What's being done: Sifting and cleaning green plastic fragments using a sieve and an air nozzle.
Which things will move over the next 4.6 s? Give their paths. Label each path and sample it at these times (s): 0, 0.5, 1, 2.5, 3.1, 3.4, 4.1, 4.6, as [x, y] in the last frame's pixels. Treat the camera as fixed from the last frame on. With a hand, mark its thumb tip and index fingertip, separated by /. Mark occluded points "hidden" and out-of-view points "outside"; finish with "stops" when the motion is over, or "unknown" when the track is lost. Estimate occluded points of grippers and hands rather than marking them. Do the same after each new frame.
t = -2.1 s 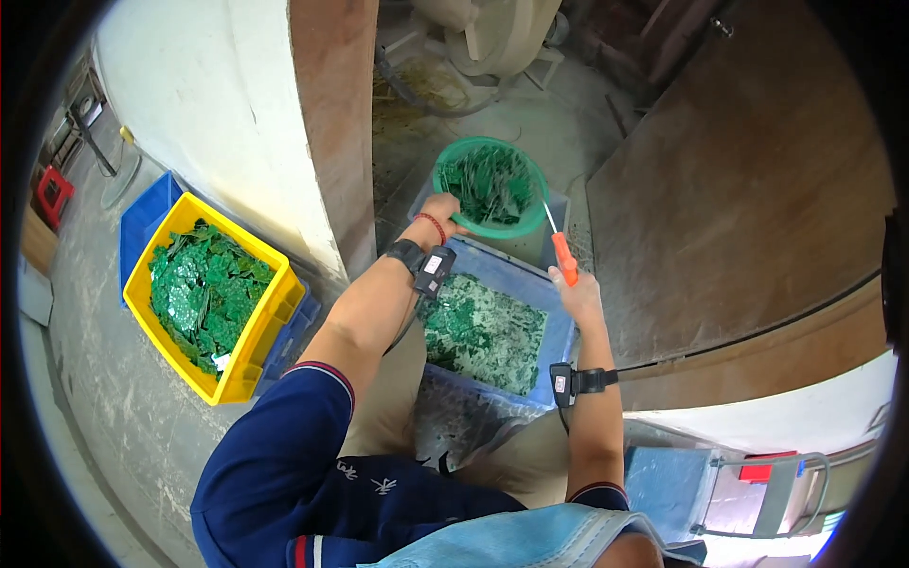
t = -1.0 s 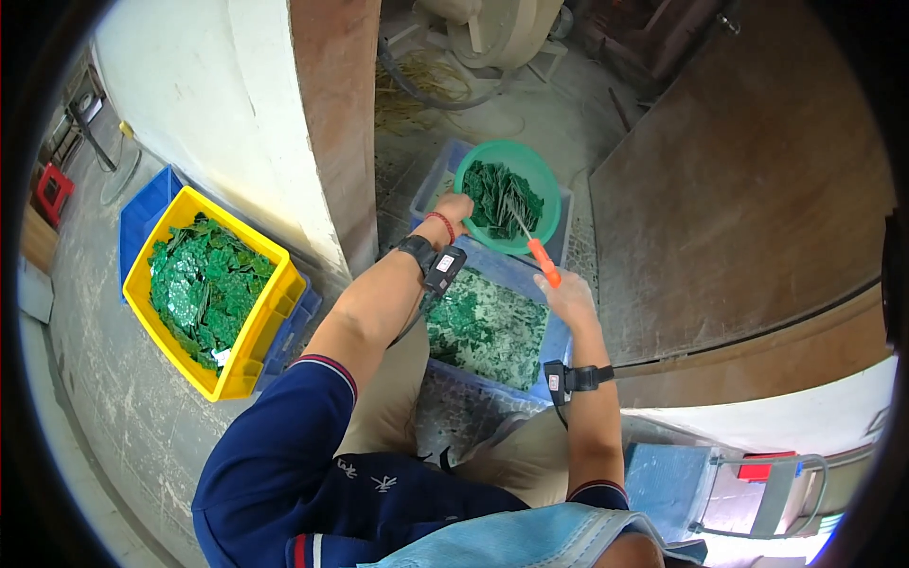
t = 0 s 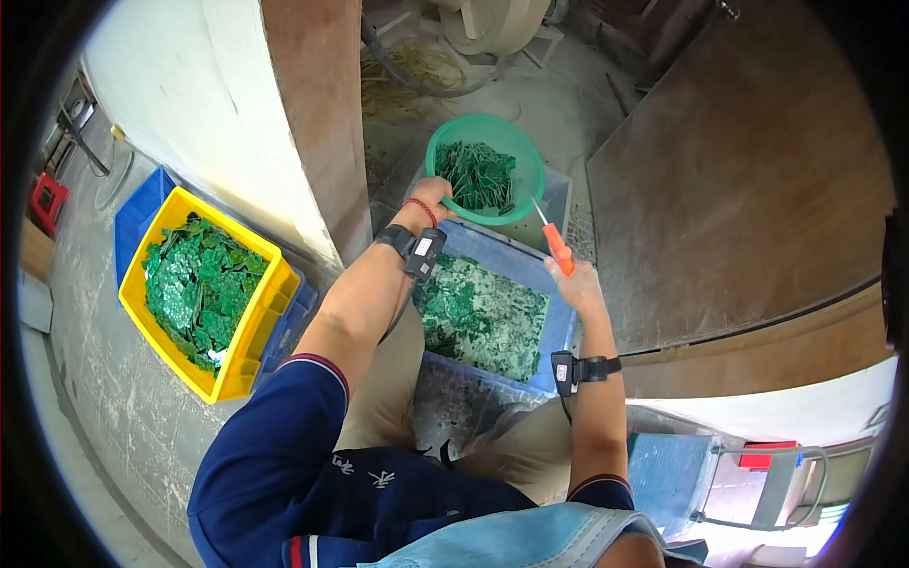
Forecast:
green plastic sieve basket: [486, 169] [500, 177] [487, 175] [504, 156] [497, 176] [494, 179] [504, 156] [494, 165]
orange air nozzle with metal tip: [558, 247] [546, 243] [577, 238] [577, 238] [585, 238] [552, 246] [584, 233] [587, 235]
batch of green plastic fragments: [476, 176] [493, 185] [488, 178] [502, 160] [492, 177] [485, 180] [503, 159] [500, 155]
right hand: [550, 268]/[561, 273] [541, 263]/[556, 273] [564, 255]/[573, 258] [565, 255]/[574, 261] [573, 252]/[582, 257] [545, 266]/[556, 268] [568, 249]/[577, 257] [573, 247]/[583, 256]

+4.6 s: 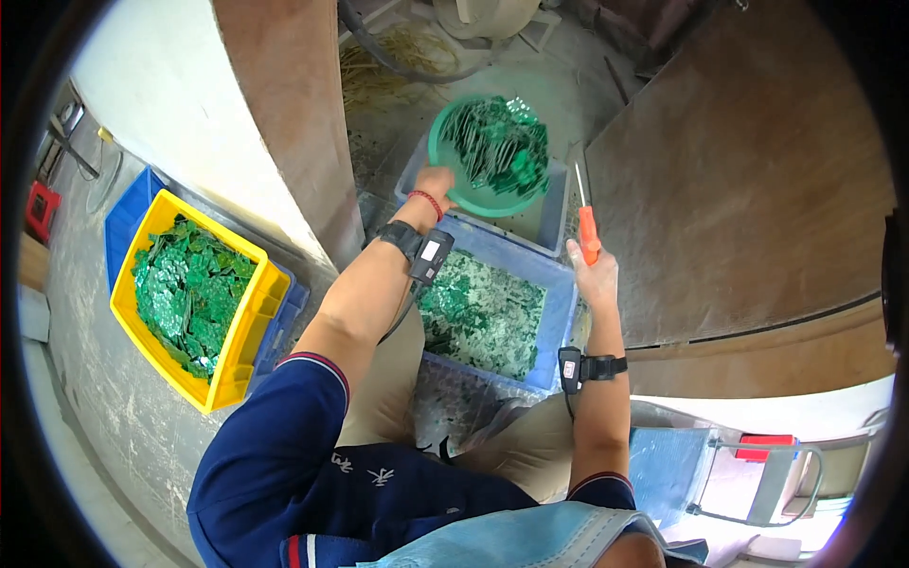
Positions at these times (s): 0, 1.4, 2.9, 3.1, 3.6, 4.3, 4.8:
green plastic sieve basket: [489, 156] [491, 178] [488, 182] [506, 148] [488, 170] [504, 157] [504, 149]
orange air nozzle with metal tip: [588, 233] [590, 238] [589, 242] [598, 242] [576, 254] [584, 245] [597, 246]
batch of green plastic fragments: [496, 145] [486, 183] [482, 190] [507, 142] [482, 172] [498, 159] [503, 146]
left hand: [455, 181]/[451, 174] [453, 197]/[453, 187] [455, 200]/[457, 191] [457, 186]/[457, 174] [449, 196]/[449, 183] [458, 190]/[458, 173] [457, 183]/[457, 174]
right hand: [573, 246]/[583, 254] [576, 255]/[587, 260] [578, 259]/[590, 262] [584, 257]/[593, 261] [569, 274]/[582, 282] [571, 267]/[584, 271] [584, 263]/[595, 265]

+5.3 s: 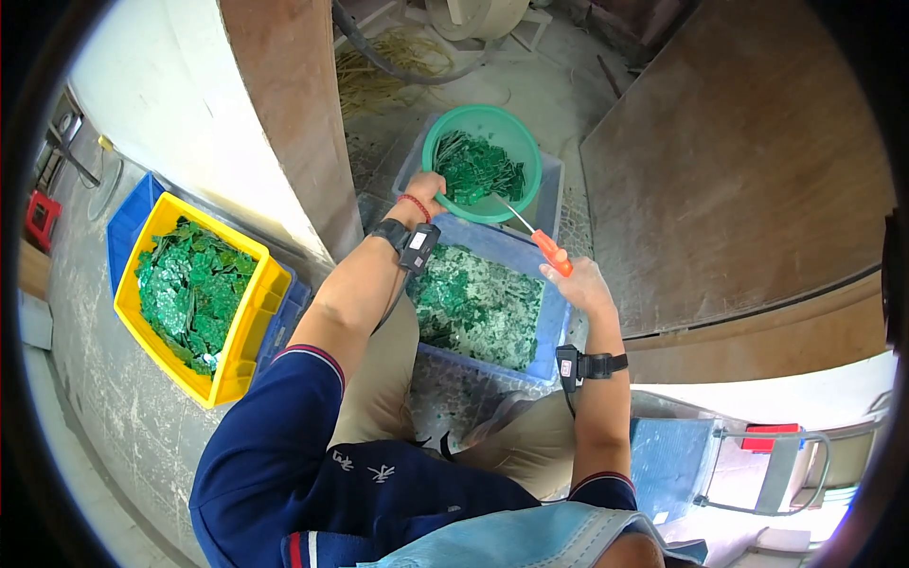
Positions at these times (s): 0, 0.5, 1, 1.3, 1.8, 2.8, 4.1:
green plastic sieve basket: [481, 163] [493, 164] [494, 149] [480, 168] [496, 172] [163, 280] [117, 300]
orange air nozzle with metal tip: [551, 251] [570, 242] [582, 237] [574, 240] [548, 250] [637, 241] [733, 312]
batch of green plastic fragments: [477, 168] [487, 170] [493, 154] [472, 179] [485, 180] [162, 296] hidden
left hand: [446, 190]/[444, 179] [452, 187]/[454, 171] [448, 184]/[449, 171] [444, 189]/[443, 180] [454, 191]/[452, 182] [148, 342]/[140, 306] [135, 358]/[127, 352]
right hand: [547, 271]/[562, 271] [562, 261]/[578, 268] [571, 254]/[583, 256] [565, 257]/[577, 260] [545, 270]/[558, 269] [616, 250]/[619, 243] [708, 307]/[714, 295]

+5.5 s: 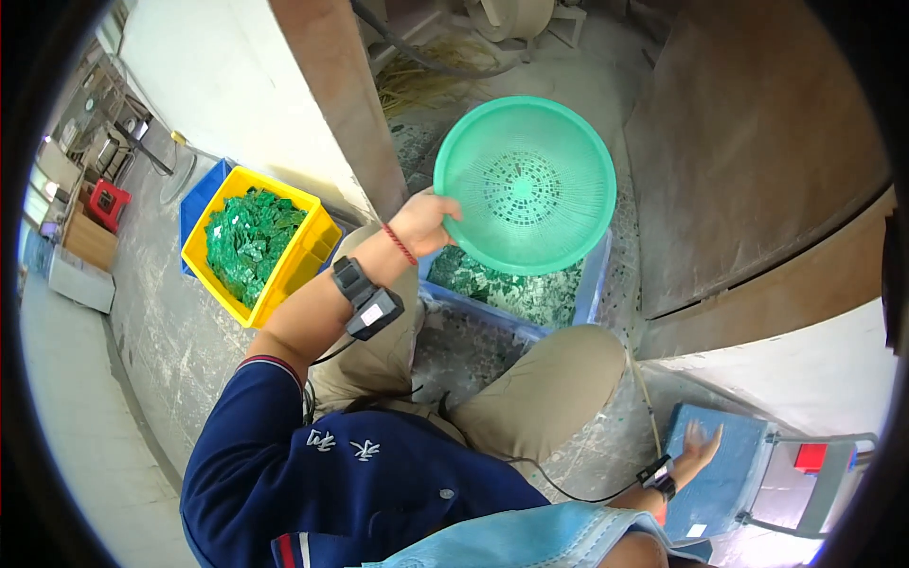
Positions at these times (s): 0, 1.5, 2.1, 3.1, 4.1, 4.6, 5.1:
green plastic sieve basket: [524, 185] [610, 146] hidden hidden [615, 171] [600, 155] [602, 158]
left hand: [460, 218]/[477, 196] [255, 235]/[240, 217] [269, 200]/[253, 181] [235, 230]/[214, 225] [295, 216]/[284, 190] [322, 213]/[313, 192] [279, 297]/[266, 250]
right hand: [714, 435]/[713, 425] [637, 196]/[636, 196] unknown

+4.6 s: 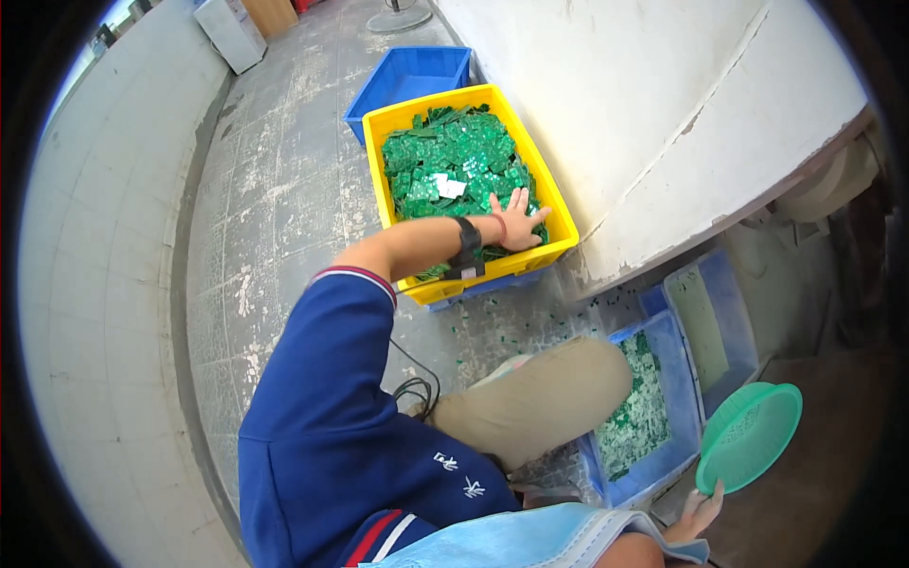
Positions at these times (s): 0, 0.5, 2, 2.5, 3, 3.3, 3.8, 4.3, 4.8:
green plastic sieve basket: [750, 437] [749, 439] [730, 441] [731, 443] [727, 443] [728, 441] [733, 445] [747, 456] [773, 451]
left hand: [538, 241]/[547, 209] [427, 274]/[453, 216] [455, 154]/[428, 127] [461, 221]/[447, 167] [447, 255]/[455, 212] [511, 208]/[508, 165] [537, 214]/[529, 156] [461, 247]/[475, 196] [753, 371]/[745, 333]
right hand: [723, 485]/[720, 477] [722, 485]/[720, 478] [710, 487]/[705, 484] [710, 488]/[708, 483] [710, 491]/[709, 483] [710, 491]/[709, 482] [710, 496]/[711, 488] [721, 503]/[720, 492] [748, 509]/[745, 496]

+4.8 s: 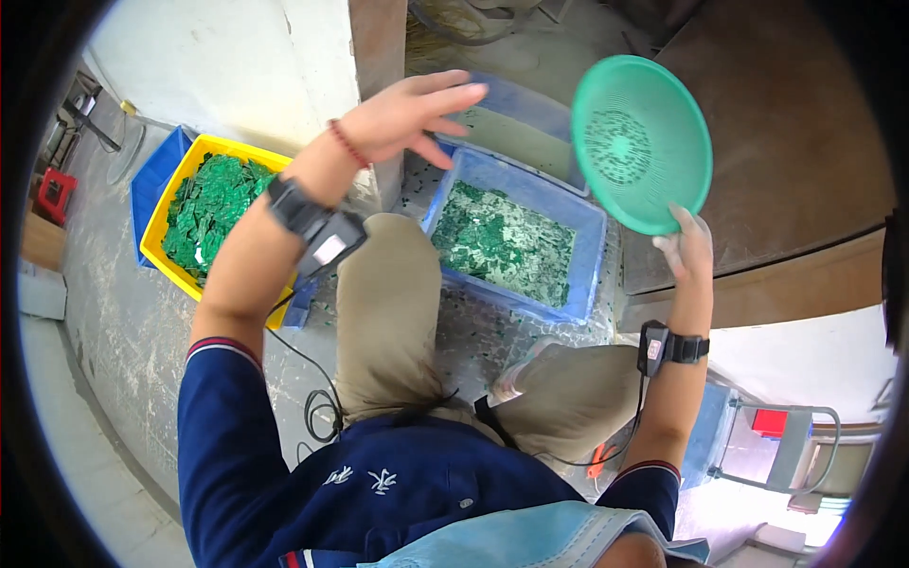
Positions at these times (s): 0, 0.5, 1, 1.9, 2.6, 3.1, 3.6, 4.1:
green plastic sieve basket: [641, 145] [513, 71] [467, 68] [474, 95] [474, 96] [478, 103] [488, 92] [480, 95]
handful of green plastic fragments: hidden hidden hidden hidden hidden hidden [469, 265] [519, 235]
left hand: [478, 94]/[469, 86] [468, 99]/[471, 99] [435, 93]/[437, 95] [441, 101]/[443, 98] [439, 106]/[439, 103] [449, 115]/[446, 114] [469, 110]/[466, 110] [466, 114]/[461, 113]
right hand: [677, 206]/[664, 202] [636, 126]/[622, 139] [563, 139]/[559, 147] [457, 225]/[458, 193] [485, 275]/[475, 243] [477, 270]/[468, 243] [477, 279]/[469, 255] [514, 239]/[516, 220]

